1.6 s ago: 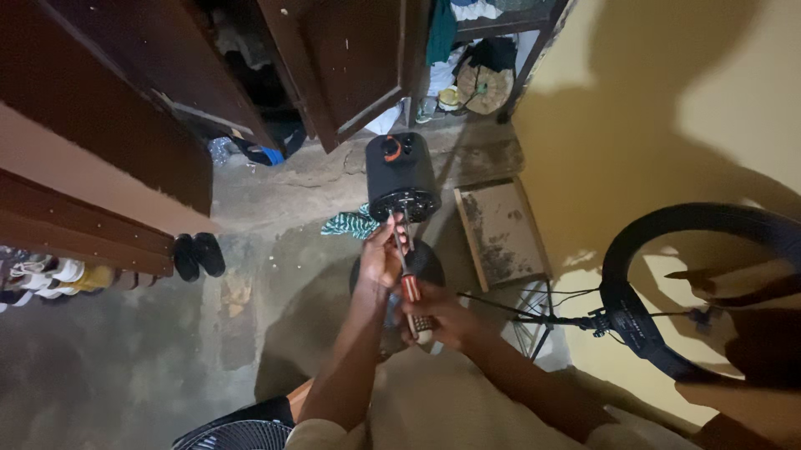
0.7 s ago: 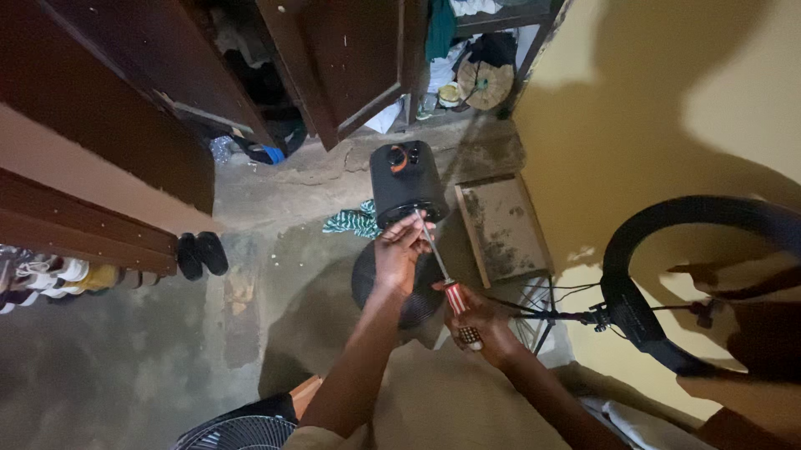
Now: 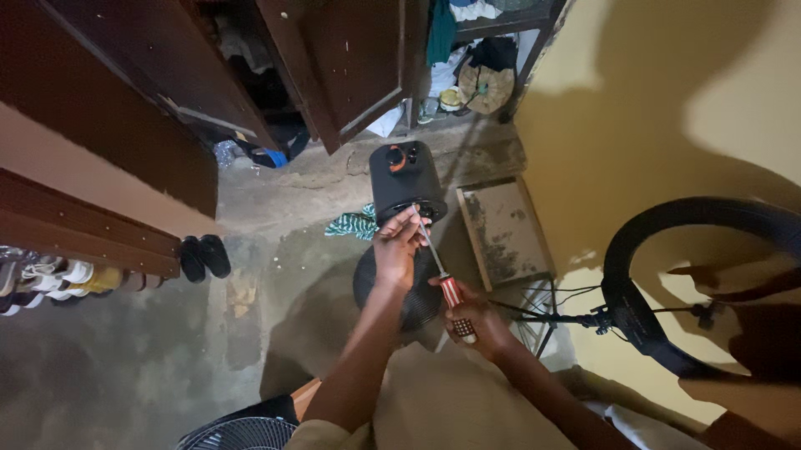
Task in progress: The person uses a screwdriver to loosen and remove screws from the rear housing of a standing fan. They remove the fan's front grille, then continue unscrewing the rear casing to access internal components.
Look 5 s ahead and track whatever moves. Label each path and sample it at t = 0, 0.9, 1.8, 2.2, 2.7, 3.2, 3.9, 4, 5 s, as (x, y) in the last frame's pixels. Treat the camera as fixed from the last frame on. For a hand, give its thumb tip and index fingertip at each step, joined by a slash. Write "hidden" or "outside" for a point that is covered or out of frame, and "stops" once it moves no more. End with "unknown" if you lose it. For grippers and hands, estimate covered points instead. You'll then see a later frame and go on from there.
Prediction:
red and white handled screwdriver: (446, 280) (439, 269) (425, 266) (424, 267) (429, 263) (423, 262) (426, 267) stops
left hand: (414, 219)/(417, 209) (412, 216)/(419, 216) (410, 211)/(418, 210) (406, 210)/(415, 213) (411, 207)/(420, 214) (405, 211)/(415, 212) (406, 210)/(417, 211) (405, 211)/(415, 212) (400, 206)/(409, 199)
right hand: (449, 315)/(433, 283) (442, 296)/(432, 283) (435, 312)/(424, 289) (449, 299)/(418, 287) (449, 296)/(421, 282) (448, 290)/(415, 281) (429, 293)/(426, 289) (428, 294)/(430, 286) (424, 295)/(440, 259)

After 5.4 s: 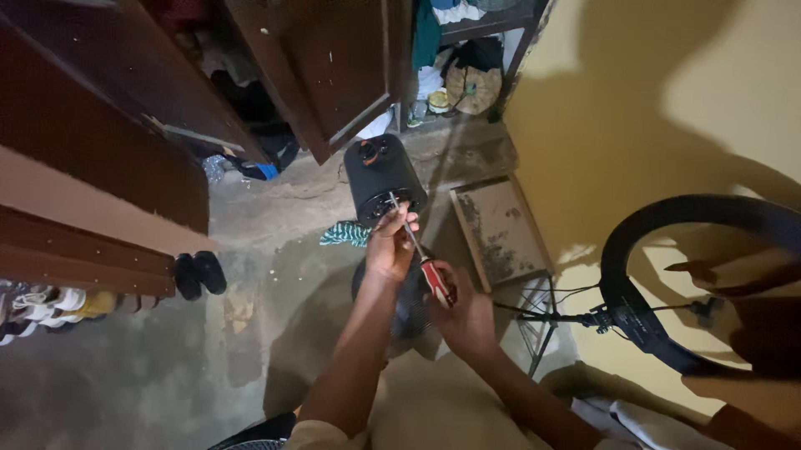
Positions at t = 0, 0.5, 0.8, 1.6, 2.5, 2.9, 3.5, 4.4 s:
red and white handled screwdriver: (428, 266) (431, 267) (433, 264) (432, 265) (427, 276) (423, 280) (421, 287) (435, 284)
left hand: (396, 211)/(403, 207) (401, 210)/(409, 209) (395, 209)/(400, 202) (392, 200)/(399, 200) (393, 205)/(400, 202) (390, 206)/(397, 205) (385, 213)/(392, 211) (381, 210)/(386, 210)
right hand: (429, 293)/(438, 263) (430, 296)/(441, 265) (445, 285)/(440, 267) (460, 281)/(442, 283) (432, 304)/(434, 283) (426, 301)/(422, 285) (441, 301)/(424, 302) (455, 296)/(435, 297)

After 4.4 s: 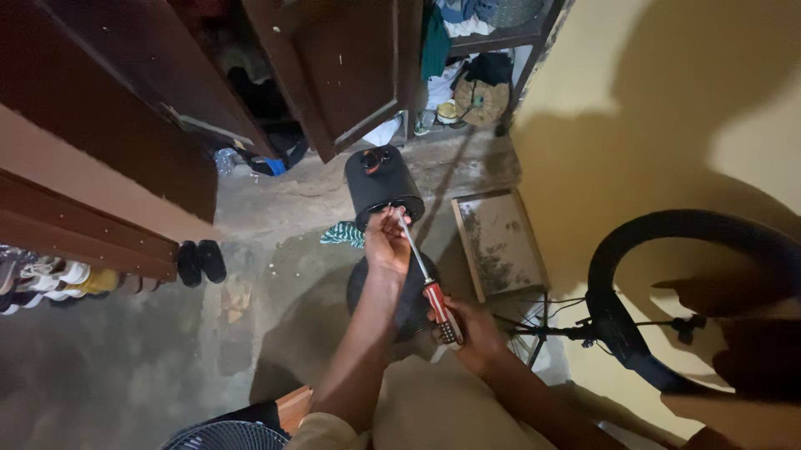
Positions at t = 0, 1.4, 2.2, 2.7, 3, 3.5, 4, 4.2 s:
left hand: (384, 210)/(388, 211) (389, 252)/(399, 245) (391, 241)/(404, 232) (397, 239)/(412, 232) stops
right hand: (449, 299)/(430, 299) (459, 299)/(445, 302) (452, 296)/(437, 299) (459, 302)/(449, 307) (459, 299)/(446, 303) (462, 301)/(454, 310) stops

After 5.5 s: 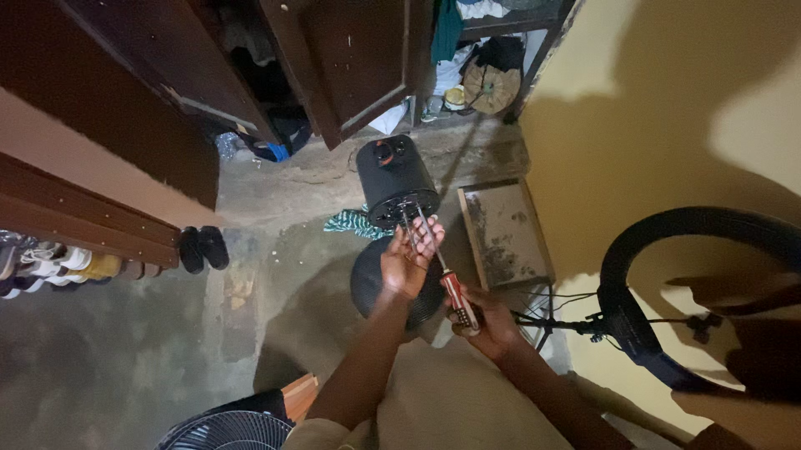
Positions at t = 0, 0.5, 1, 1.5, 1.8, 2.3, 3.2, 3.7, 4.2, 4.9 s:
left hand: (399, 229)/(419, 223) (421, 239)/(438, 238) (418, 235)/(428, 237) (423, 234)/(431, 234) (416, 235)/(426, 233) (417, 235)/(427, 237) (418, 240)/(428, 233) (422, 246)/(435, 231) (429, 244)/(445, 236) (419, 238)/(431, 241)
right hand: (467, 288)/(449, 286) (451, 295)/(458, 270) (441, 306)/(450, 289) (448, 308)/(454, 274) (452, 293)/(433, 288) (447, 293)/(435, 301) (456, 296)/(446, 300) (458, 302)/(457, 285) (478, 282)/(464, 288) (462, 286)/(437, 289)

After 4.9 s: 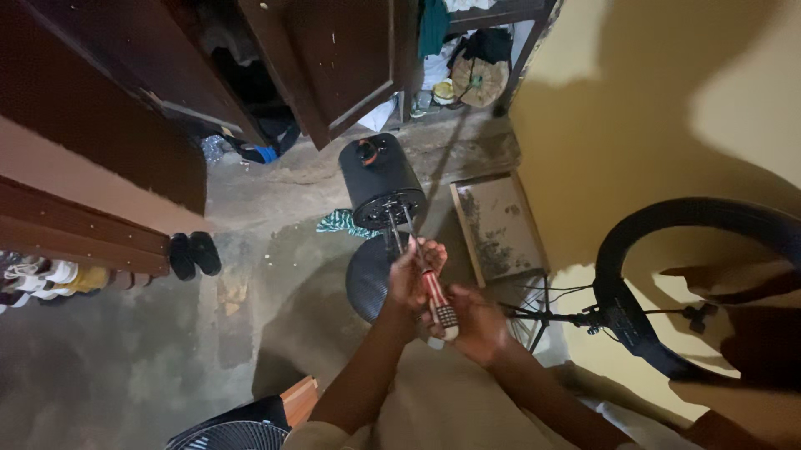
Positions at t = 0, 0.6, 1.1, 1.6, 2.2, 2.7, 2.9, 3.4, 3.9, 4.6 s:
red and white handled screwdriver: (428, 274) (434, 270) (433, 271) (427, 277) (424, 276) (430, 271) (436, 268) (436, 273) (447, 273) (437, 278)
left hand: (411, 239)/(423, 241) (417, 244)/(428, 248) (416, 241)/(424, 245) (416, 243)/(423, 249) (415, 253)/(421, 259) (412, 245)/(425, 252) (418, 248)/(428, 255) (392, 247)/(399, 244) (399, 237)/(402, 224) (396, 237)/(400, 223)
right hand: (455, 287)/(430, 291) (442, 287)/(431, 288) (433, 291)/(433, 294) (437, 302)/(430, 301) (433, 300)/(427, 303) (438, 291)/(434, 300) (438, 296)/(445, 282) (440, 291)/(436, 291) (471, 286)/(453, 278) (454, 293)/(438, 295)

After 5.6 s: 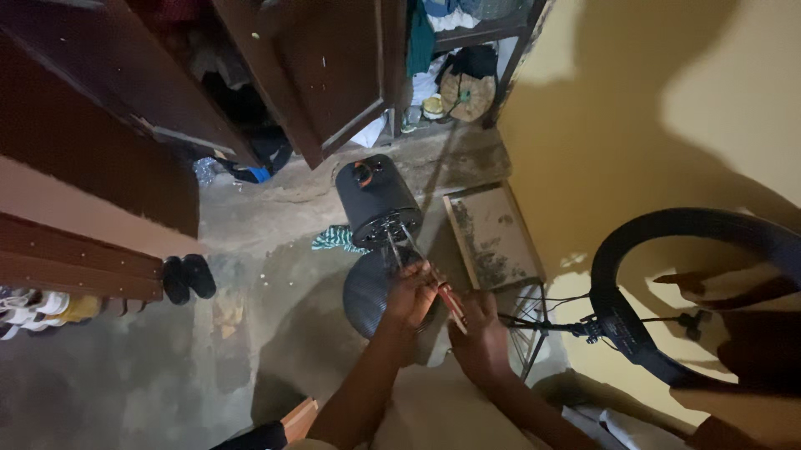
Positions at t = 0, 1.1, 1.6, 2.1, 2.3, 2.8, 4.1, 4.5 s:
red and white handled screwdriver: (441, 286) (437, 281) (425, 283) (433, 285) (431, 282) (423, 287) (421, 295) (418, 295)
left hand: (424, 268)/(424, 268) (413, 249)/(422, 244) (410, 253)/(417, 251) (411, 250)/(409, 251) (406, 249)/(407, 249) (404, 254)/(414, 251) (403, 257)/(415, 254) (398, 256)/(412, 251)
right hand: (456, 319)/(454, 291) (463, 300)/(441, 308) (447, 308)/(438, 319) (445, 310)/(440, 311) (451, 308)/(432, 312) (448, 308)/(427, 310) (429, 334)/(414, 316) (422, 337)/(411, 323)

